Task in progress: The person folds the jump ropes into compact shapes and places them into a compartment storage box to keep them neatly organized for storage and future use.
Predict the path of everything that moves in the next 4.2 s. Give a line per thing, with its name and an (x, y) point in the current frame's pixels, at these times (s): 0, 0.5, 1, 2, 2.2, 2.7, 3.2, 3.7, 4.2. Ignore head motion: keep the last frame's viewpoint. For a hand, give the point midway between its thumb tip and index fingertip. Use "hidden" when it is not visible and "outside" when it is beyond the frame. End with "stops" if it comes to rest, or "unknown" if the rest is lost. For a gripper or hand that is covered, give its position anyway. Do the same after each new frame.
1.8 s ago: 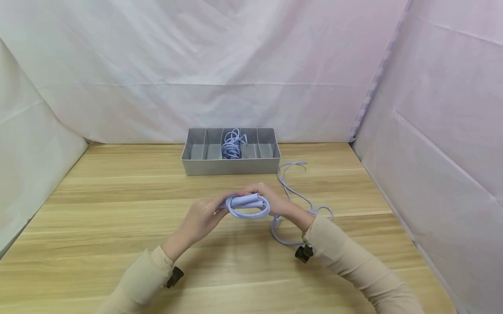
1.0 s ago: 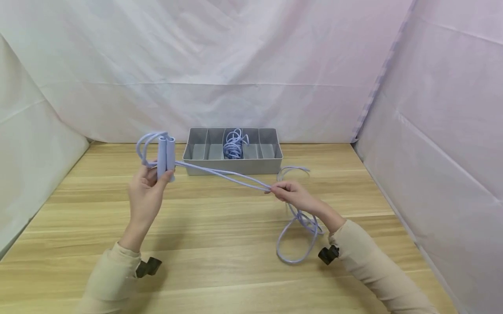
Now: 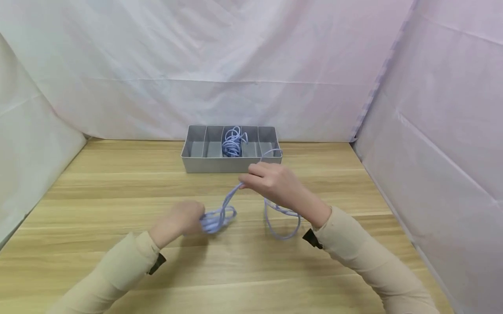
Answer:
lavender jump rope: (216, 220) (235, 241) (246, 251) (251, 206) (255, 207) (249, 205) (205, 174) (200, 170) (204, 174)
left hand: (197, 224) (214, 246) (227, 255) (237, 217) (247, 220) (243, 215) (205, 184) (197, 178) (198, 188)
right hand: (240, 185) (248, 173) (258, 180) (237, 198) (230, 197) (239, 192) (252, 195) (255, 202) (241, 221)

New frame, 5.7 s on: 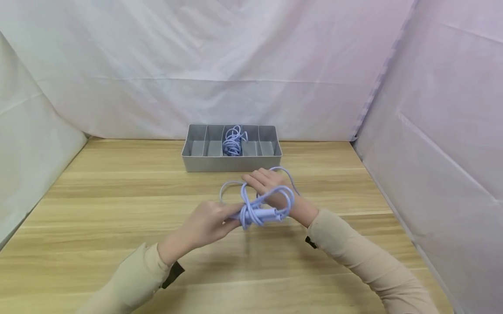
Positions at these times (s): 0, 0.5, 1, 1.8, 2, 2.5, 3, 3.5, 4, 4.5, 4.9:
lavender jump rope: (254, 215) (234, 185) (206, 166) (169, 147) (156, 143) (150, 145) (164, 152) (191, 172) (226, 209) (253, 261) (257, 256)
left hand: (244, 219) (227, 191) (201, 172) (162, 153) (153, 148) (146, 157) (154, 168) (177, 190) (204, 216) (233, 257) (245, 255)
right hand: (248, 180) (243, 178) (239, 188) (242, 195) (247, 194) (254, 198) (255, 206) (247, 206) (245, 171) (258, 154) (262, 175)

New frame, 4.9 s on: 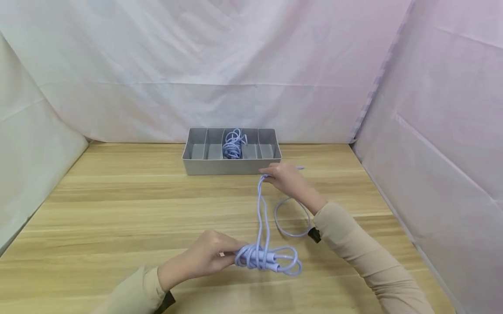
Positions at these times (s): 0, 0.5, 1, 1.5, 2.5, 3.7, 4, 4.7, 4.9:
lavender jump rope: (258, 257) (231, 194) (198, 172) (192, 171) (205, 177) (252, 246) (258, 237) (225, 186) (221, 183)
left hand: (246, 256) (230, 207) (202, 181) (193, 182) (202, 190) (232, 246) (242, 239) (217, 194) (212, 190)
right hand: (261, 177) (257, 195) (250, 216) (248, 204) (245, 209) (242, 194) (239, 197) (242, 203) (238, 203)

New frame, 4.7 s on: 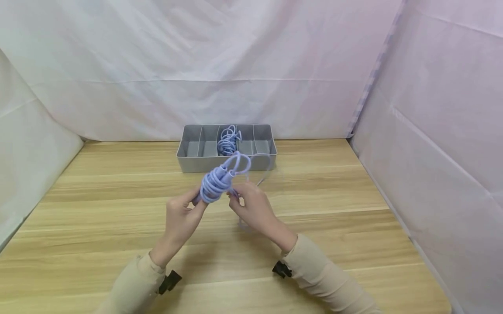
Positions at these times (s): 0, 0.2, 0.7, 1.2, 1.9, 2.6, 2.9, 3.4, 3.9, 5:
lavender jump rope: (216, 183) (212, 181) (205, 173) (197, 168) (176, 161) (137, 155) (143, 153) (152, 156) (195, 192) (238, 235)
left hand: (208, 191) (203, 187) (199, 181) (190, 174) (172, 167) (137, 159) (139, 158) (143, 172) (177, 202) (227, 234)
right hand: (234, 200) (230, 200) (229, 195) (234, 206) (242, 191) (254, 205) (255, 205) (265, 205) (268, 157) (264, 174)

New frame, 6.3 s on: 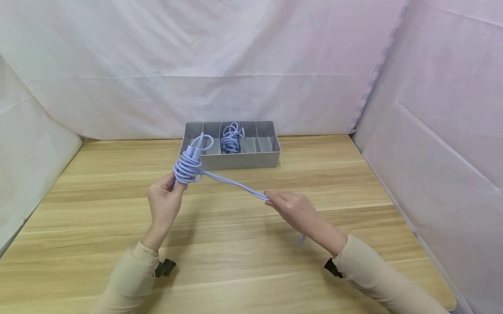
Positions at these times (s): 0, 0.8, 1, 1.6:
lavender jump rope: (188, 167) (177, 164) (185, 170) (258, 218)
left hand: (183, 174) (164, 177) (173, 185) (244, 219)
right hand: (266, 201) (278, 217) (276, 210) (256, 146)

